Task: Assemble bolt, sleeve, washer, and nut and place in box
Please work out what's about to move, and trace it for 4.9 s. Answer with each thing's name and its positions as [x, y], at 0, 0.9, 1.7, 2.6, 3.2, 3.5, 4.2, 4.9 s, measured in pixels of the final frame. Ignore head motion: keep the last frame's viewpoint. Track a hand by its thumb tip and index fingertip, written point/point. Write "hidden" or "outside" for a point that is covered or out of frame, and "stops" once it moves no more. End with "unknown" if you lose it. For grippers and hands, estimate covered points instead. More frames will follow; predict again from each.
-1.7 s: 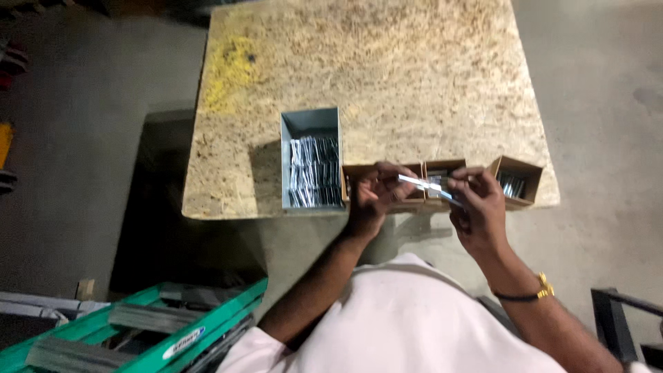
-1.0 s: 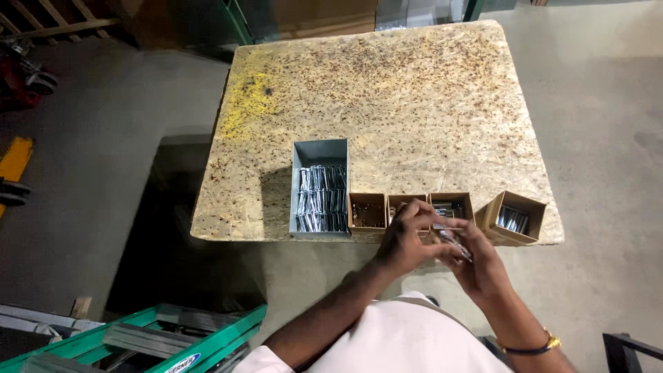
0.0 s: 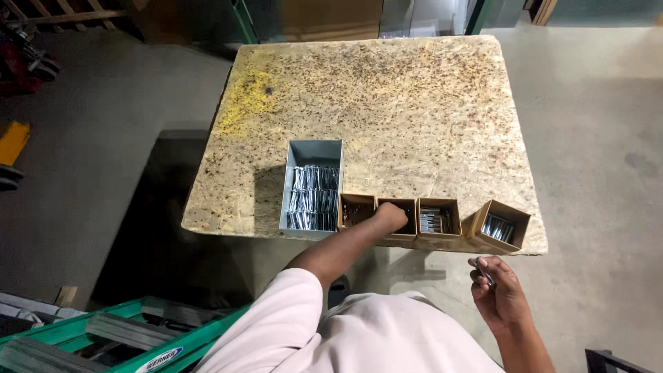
silver bolt with sleeve: [484, 274] [440, 241] [430, 234] [452, 253] [455, 253] [457, 252] [497, 271] [505, 292]
small metal washer: hidden [429, 229] [423, 223] [444, 243] [446, 243] [448, 242] [487, 261] [496, 283]
left hand: [394, 221]/[397, 228] [425, 236]/[424, 225] [412, 241]/[414, 232] [358, 221]/[361, 219] [360, 216]/[362, 216] [357, 219]/[358, 218] [357, 219]/[357, 213] [375, 241]/[386, 223]
right hand: [479, 263]/[485, 267] [441, 231]/[448, 239] [436, 226]/[432, 222] [449, 245]/[449, 238] [450, 244]/[448, 239] [453, 242]/[453, 236] [493, 260]/[490, 254] [502, 283]/[501, 277]

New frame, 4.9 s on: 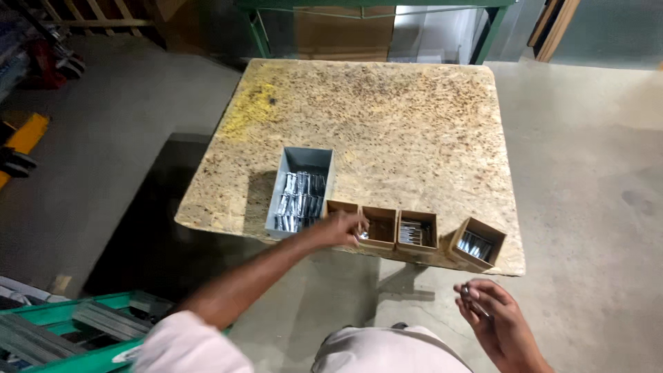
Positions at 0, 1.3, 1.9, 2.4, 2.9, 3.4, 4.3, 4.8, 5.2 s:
silver bolt with sleeve: [473, 301] [344, 335] [349, 332] [369, 326] [367, 337] [368, 334] [357, 331] [356, 335] [358, 337]
small metal washer: [465, 292] hidden hidden [364, 323] hidden hidden hidden [347, 332] [348, 334]
small metal nut: hidden [324, 336] [329, 335] [362, 322] [361, 334] [362, 331] [351, 326] [344, 330] hidden
left hand: [356, 246]/[367, 229] [328, 350]/[319, 335] [331, 339]/[329, 326] [346, 366]/[336, 313] [355, 352]/[345, 320] [338, 342]/[348, 326] [347, 339]/[336, 326] [338, 338]/[335, 330] [342, 329]/[336, 336]
right hand: [471, 292]/[471, 287] [348, 337]/[353, 328] [359, 324]/[368, 318] [370, 326]/[376, 319] [375, 331]/[382, 324] [373, 327]/[380, 321] [360, 326]/[367, 323] [356, 334]/[357, 322] [356, 346]/[359, 333]

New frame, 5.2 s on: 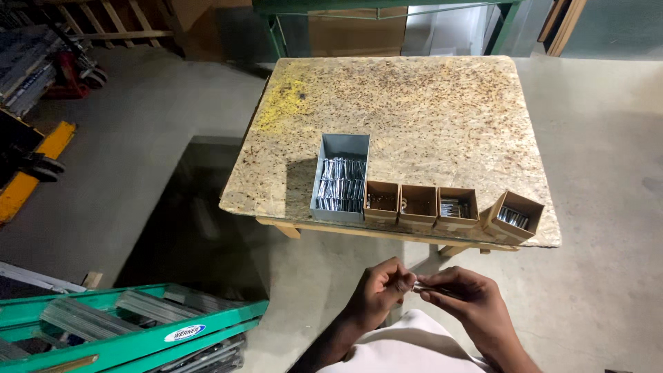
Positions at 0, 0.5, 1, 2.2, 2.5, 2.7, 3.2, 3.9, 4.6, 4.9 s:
silver bolt with sleeve: [426, 288] [434, 282] [456, 240] [399, 210] [370, 215] [344, 197] hidden hidden hidden hidden
small metal washer: [416, 286] hidden hidden [389, 202] hidden hidden hidden hidden hidden hidden
left hand: [414, 278]/[404, 288] [426, 272]/[418, 282] [445, 230]/[442, 242] [391, 211]/[384, 208] [367, 205]/[358, 201] [343, 186]/[337, 184] [356, 187]/[360, 179] [389, 209]/[387, 200] [426, 222]/[428, 213] [439, 221]/[440, 214]
right hand: [424, 297]/[425, 286] [438, 282]/[443, 273] [464, 250]/[454, 239] [409, 212]/[409, 234] [375, 227]/[375, 227] [399, 230]/[398, 230] [468, 255]/[466, 261] [505, 225]/[507, 218] [515, 215]/[517, 222] [523, 225]/[526, 222]

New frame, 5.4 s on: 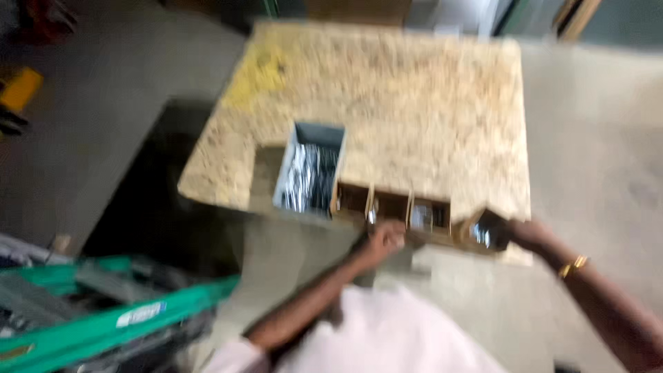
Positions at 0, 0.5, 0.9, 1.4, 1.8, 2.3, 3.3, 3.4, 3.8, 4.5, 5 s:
silver threaded bolt: hidden [502, 260] [478, 275] [491, 271] [492, 277] [486, 280] [486, 264] [481, 255] [444, 233] [422, 241] [430, 243]
silver metal sleeve: hidden hidden hidden hidden hidden hidden [455, 217] [452, 225] [423, 220] [409, 234] [430, 243]
left hand: [401, 243]/[401, 226] [425, 218]/[429, 222] [427, 214]/[426, 217] [432, 216]/[433, 217] [433, 215]/[434, 218] [440, 227]/[437, 221] [450, 201]/[452, 201] [446, 206]/[450, 208] [416, 201]/[421, 202] [419, 246]/[412, 234] [430, 233]/[433, 211]
right hand: [499, 227]/[506, 239] [497, 261]/[491, 256] [474, 276]/[484, 270] [499, 271]/[498, 273] [498, 279]/[492, 271] [493, 283]/[487, 275] [489, 268]/[487, 262] [484, 259]/[481, 251] [449, 237]/[445, 232] [426, 243]/[426, 246] [434, 238]/[435, 248]

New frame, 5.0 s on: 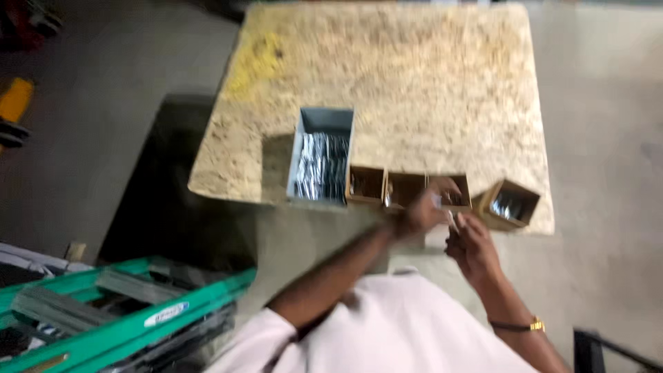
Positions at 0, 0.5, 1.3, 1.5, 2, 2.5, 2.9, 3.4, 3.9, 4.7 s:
silver threaded bolt: [454, 223] [486, 246] [486, 234] [458, 218] [423, 221] [448, 235] [459, 241] [461, 238] [437, 230] [406, 243]
silver metal sleeve: [454, 223] [487, 247] [487, 237] hidden hidden hidden hidden [466, 241] [441, 231] hidden
small metal washer: hidden hidden hidden [453, 212] [448, 222] [444, 230] [454, 236] [453, 232] [432, 228] [405, 242]
left hand: [454, 212]/[456, 190] [407, 196]/[408, 200] [448, 189]/[445, 188] [450, 218]/[448, 215] [418, 231]/[416, 225] [380, 177]/[392, 176] [367, 182]/[371, 185] [371, 183]/[371, 187] [402, 214]/[405, 211] [399, 248]/[396, 241]
right hand: [458, 217]/[460, 227] [484, 236]/[491, 249] [485, 226]/[479, 228] [456, 217]/[452, 208] [424, 220]/[416, 212] [447, 236]/[445, 234] [456, 240]/[456, 238] [454, 237]/[452, 234] [431, 234]/[430, 227] [407, 245]/[404, 244]

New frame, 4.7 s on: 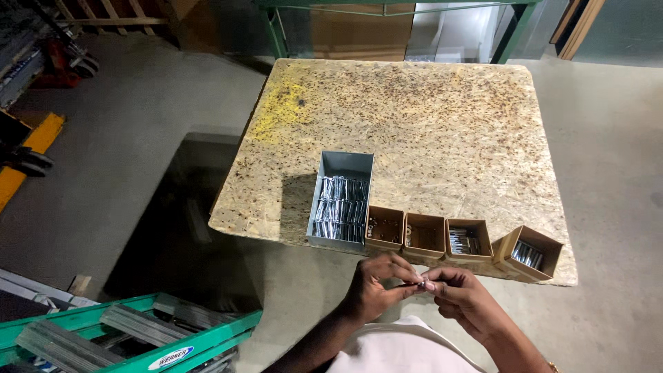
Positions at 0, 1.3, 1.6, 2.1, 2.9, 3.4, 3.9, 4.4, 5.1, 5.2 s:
silver threaded bolt: [428, 284] [436, 286] [435, 280] [434, 274] [432, 273] [430, 273] [426, 273] [421, 275] [396, 276] [392, 276]
small metal washer: [425, 283] [432, 284] [431, 278] [430, 272] [429, 271] [427, 273] [422, 272] [418, 275] [391, 276] [387, 277]
small metal nut: [421, 284] [429, 283] [426, 277] [426, 272] [426, 271] [422, 272] [419, 272] [414, 276] [388, 276] [384, 276]
left hand: [423, 288]/[420, 281] [432, 295]/[424, 267] [429, 288]/[423, 268] [421, 274]/[427, 260] [425, 275]/[421, 260] [421, 274]/[413, 281] [416, 271]/[404, 281] [413, 284]/[407, 280] [384, 271]/[377, 282] [381, 271]/[374, 284]
right hand: [427, 286]/[424, 285] [439, 283]/[453, 293] [440, 278]/[452, 285] [438, 266]/[445, 276] [435, 268]/[442, 274] [430, 273]/[447, 281] [426, 272]/[444, 282] [422, 271]/[436, 282] [395, 274]/[405, 282] [392, 275]/[401, 282]

